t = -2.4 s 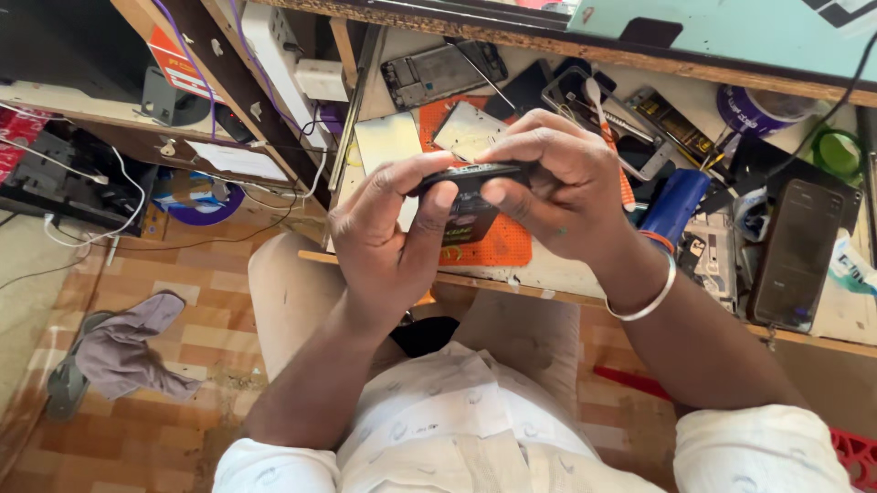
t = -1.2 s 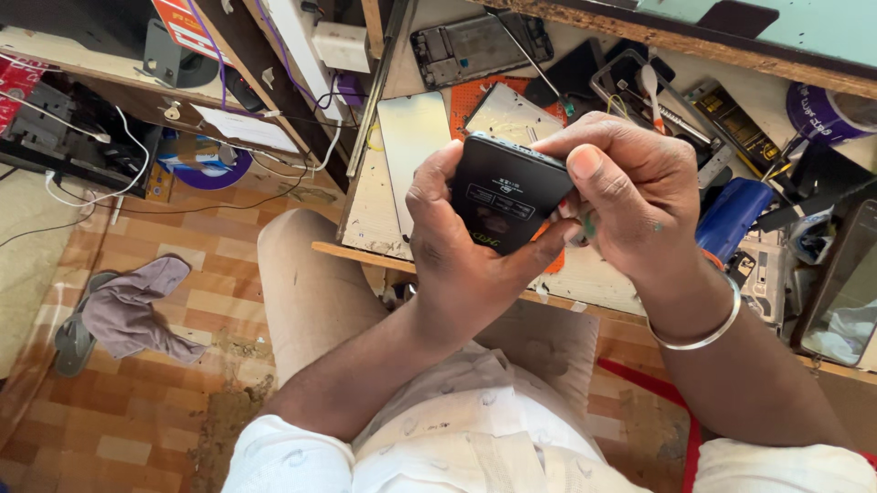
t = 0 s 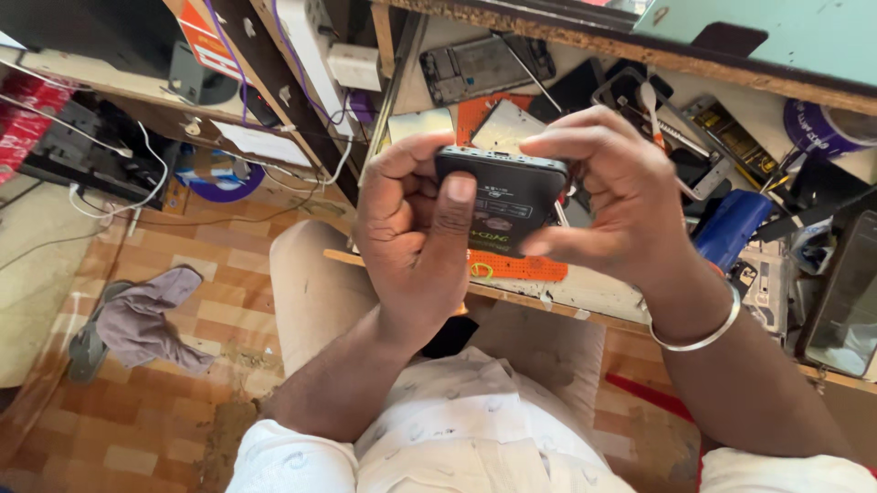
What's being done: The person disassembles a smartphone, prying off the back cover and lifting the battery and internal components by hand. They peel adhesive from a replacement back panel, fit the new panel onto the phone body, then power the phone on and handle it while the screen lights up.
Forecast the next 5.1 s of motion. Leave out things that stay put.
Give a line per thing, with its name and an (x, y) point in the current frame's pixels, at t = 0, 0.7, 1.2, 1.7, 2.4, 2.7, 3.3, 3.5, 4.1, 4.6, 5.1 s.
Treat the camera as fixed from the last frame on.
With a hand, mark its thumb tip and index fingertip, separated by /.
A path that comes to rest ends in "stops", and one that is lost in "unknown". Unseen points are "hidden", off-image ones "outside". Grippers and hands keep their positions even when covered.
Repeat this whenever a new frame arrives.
opened smartphone with orange ribbon cables: (499, 200) (460, 197) (414, 173) (431, 172) (431, 181) (430, 182) (428, 185) (433, 188) (422, 187) (407, 192) (417, 193)
left hand: (466, 181)/(449, 152) (428, 198)/(486, 177) (407, 178)/(452, 169) (422, 182)/(454, 163) (421, 184)/(462, 175) (418, 185)/(463, 178) (422, 192)/(448, 179) (424, 198)/(449, 183) (417, 197)/(438, 175) (409, 219)/(419, 179) (421, 215)/(435, 181)
right hand: (527, 235)/(529, 165) (500, 202)/(495, 172) (467, 246)/(458, 230) (473, 248)/(466, 233) (477, 243)/(466, 231) (472, 244)/(463, 232) (470, 246)/(470, 229) (470, 248)/(476, 225) (468, 249)/(475, 230) (469, 252)/(482, 240) (487, 260)/(482, 240)

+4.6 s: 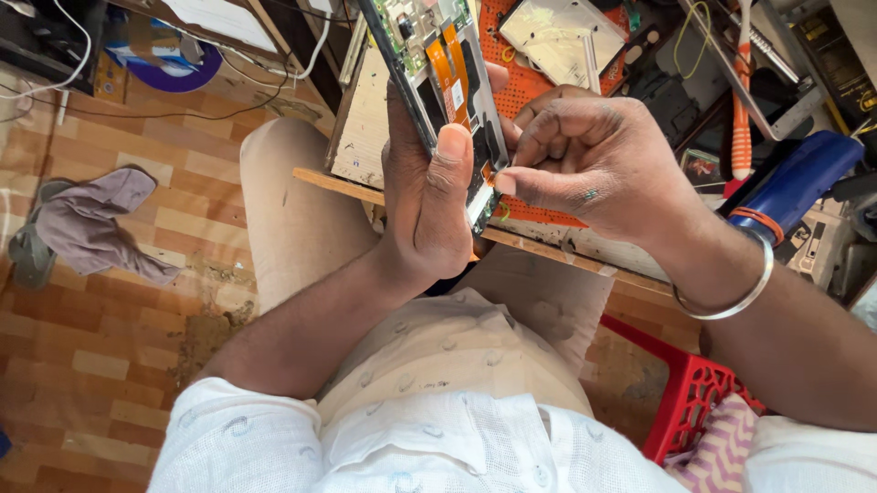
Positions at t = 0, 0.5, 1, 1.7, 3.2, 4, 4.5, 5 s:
opened smartphone with orange ribbon cables: (443, 93) (459, 95) (483, 107) (437, 96) (506, 474) outside outside outside
left hand: (445, 138)/(460, 72) (464, 132)/(485, 77) (481, 141)/(505, 86) (409, 105)/(488, 69) (457, 454)/(550, 390) outside/(533, 371) outside/(546, 366) outside/(550, 374)
right hand: (509, 188)/(526, 172) (545, 206)/(548, 179) (539, 206)/(553, 173) (544, 190)/(555, 155) (544, 436)/(583, 436) (529, 457)/(556, 470) (552, 461)/(577, 460) (553, 475)/(580, 469)

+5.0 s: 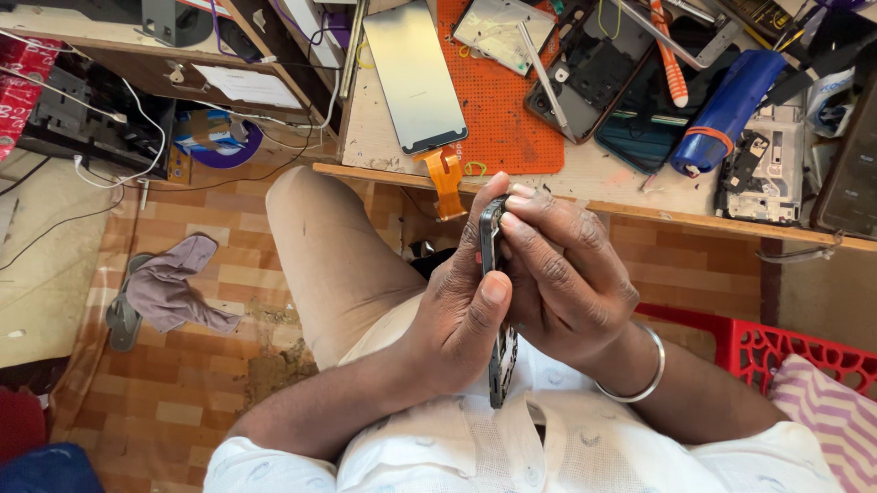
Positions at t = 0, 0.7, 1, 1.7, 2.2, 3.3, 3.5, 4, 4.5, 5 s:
opened smartphone with orange ribbon cables: (499, 304) (494, 301) (506, 304) (480, 269) (437, 184) (511, 75) (509, 75) (504, 72) stops
left hand: (500, 278)/(492, 181) (461, 258)/(493, 183) (489, 259)/(505, 185) (412, 183)/(527, 204) (435, 191)/(454, 123) (519, 73)/(533, 39) (519, 74)/(530, 39) (516, 66)/(522, 23) (512, 68)/(519, 45) (507, 64)/(513, 41)
right hand: (501, 241)/(509, 215) (518, 229)/(530, 186) (543, 220)/(519, 208) (553, 200)/(534, 181) (500, 260)/(502, 226) (526, 48)/(534, 26) (529, 47)/(538, 27) (517, 46)/(518, 15) (516, 41)/(514, 17) (514, 42)/(505, 16)

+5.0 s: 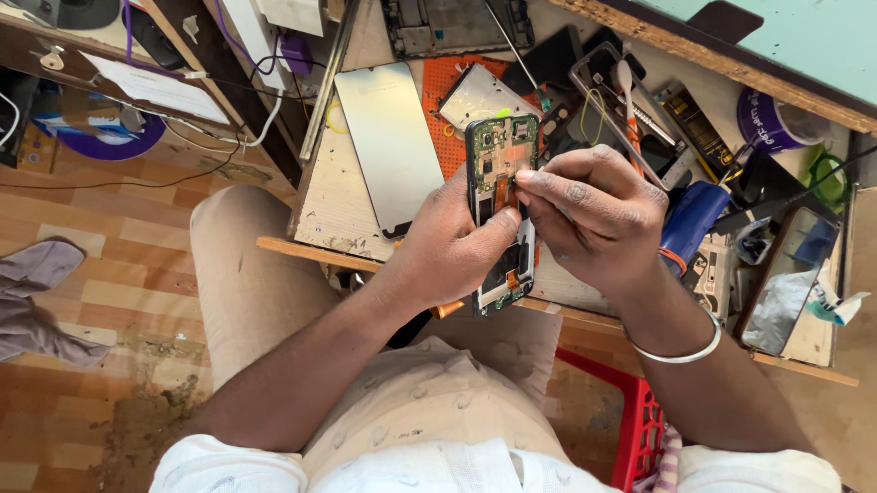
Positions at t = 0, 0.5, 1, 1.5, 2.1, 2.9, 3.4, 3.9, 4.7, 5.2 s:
left hand: (512, 210)/(519, 181) (509, 207)/(515, 181) (513, 213)/(518, 180) (501, 201)/(509, 171) (498, 202)/(508, 152) (494, 200)/(507, 165) (494, 199)/(501, 147) (495, 199)/(506, 150) (499, 205)/(512, 170) (498, 204)/(514, 150)
right hand: (523, 189)/(524, 172) (514, 199)/(512, 174) (519, 203)/(513, 177) (514, 192)/(508, 171) (504, 193)/(497, 172) (506, 189)/(503, 167) (500, 187)/(496, 168) (504, 191)/(500, 170) (515, 192)/(508, 171) (509, 185)/(513, 166)

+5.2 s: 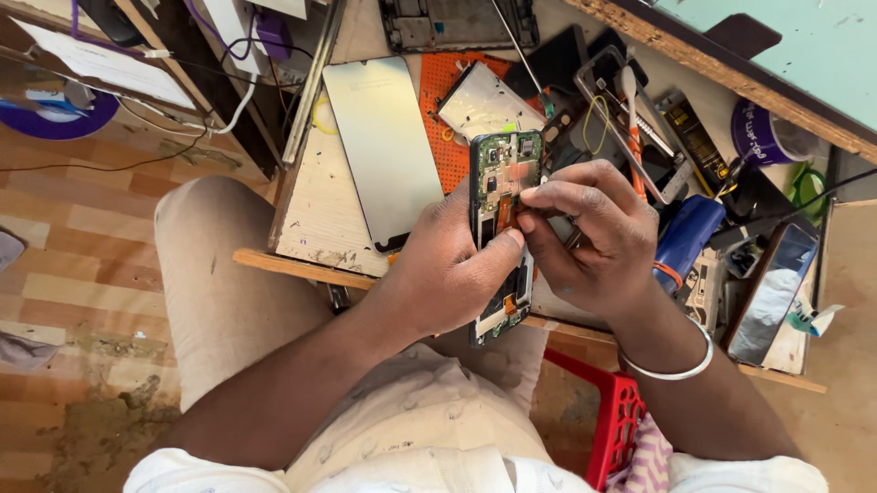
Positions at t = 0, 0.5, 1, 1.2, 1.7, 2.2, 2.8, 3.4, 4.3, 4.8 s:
opened smartphone with orange ribbon cables: (503, 237) (501, 236) (498, 235) (499, 241) (507, 243) (519, 257) (529, 269) (523, 266) (527, 277) (535, 287)
left hand: (514, 232)/(530, 172) (512, 227)/(525, 184) (510, 226)/(519, 182) (507, 238)/(520, 188) (520, 239)/(533, 205) (524, 249)/(549, 202) (536, 251)/(558, 222) (532, 246)/(546, 226) (534, 262)/(532, 255) (542, 263)/(551, 245)
right hand: (523, 209)/(531, 192) (519, 209)/(526, 191) (521, 208)/(516, 191) (519, 217)/(512, 201) (547, 222)/(549, 193) (537, 236)/(556, 212) (551, 245)/(562, 232) (542, 245)/(546, 229) (545, 260)/(549, 248) (548, 256)/(561, 242)

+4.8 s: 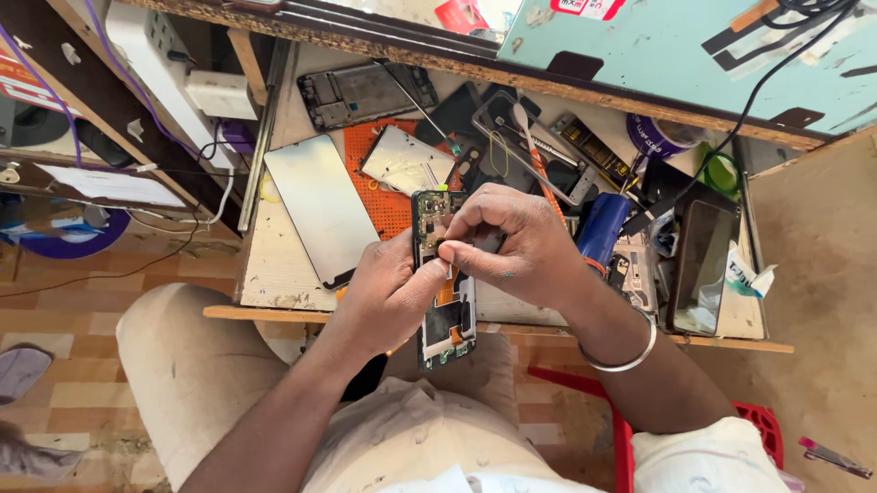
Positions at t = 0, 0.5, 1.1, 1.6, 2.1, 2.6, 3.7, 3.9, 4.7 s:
opened smartphone with orange ribbon cables: (444, 279) (428, 269) (421, 263) (419, 264) (415, 263) (413, 259) (447, 283) (451, 288) (438, 287)
left hand: (441, 258)/(452, 244) (424, 255)/(434, 241) (415, 247)/(431, 232) (408, 246)/(428, 226) (404, 247)/(420, 236) (404, 245)/(416, 240) (445, 264)/(447, 236) (450, 267)/(444, 248) (438, 270)/(435, 247)
right hand: (448, 252)/(457, 239) (433, 249)/(438, 231) (423, 245)/(422, 229) (417, 246)/(410, 230) (413, 245)/(406, 229) (417, 244)/(402, 227) (463, 251)/(455, 199) (459, 254)/(448, 206) (446, 259)/(433, 208)

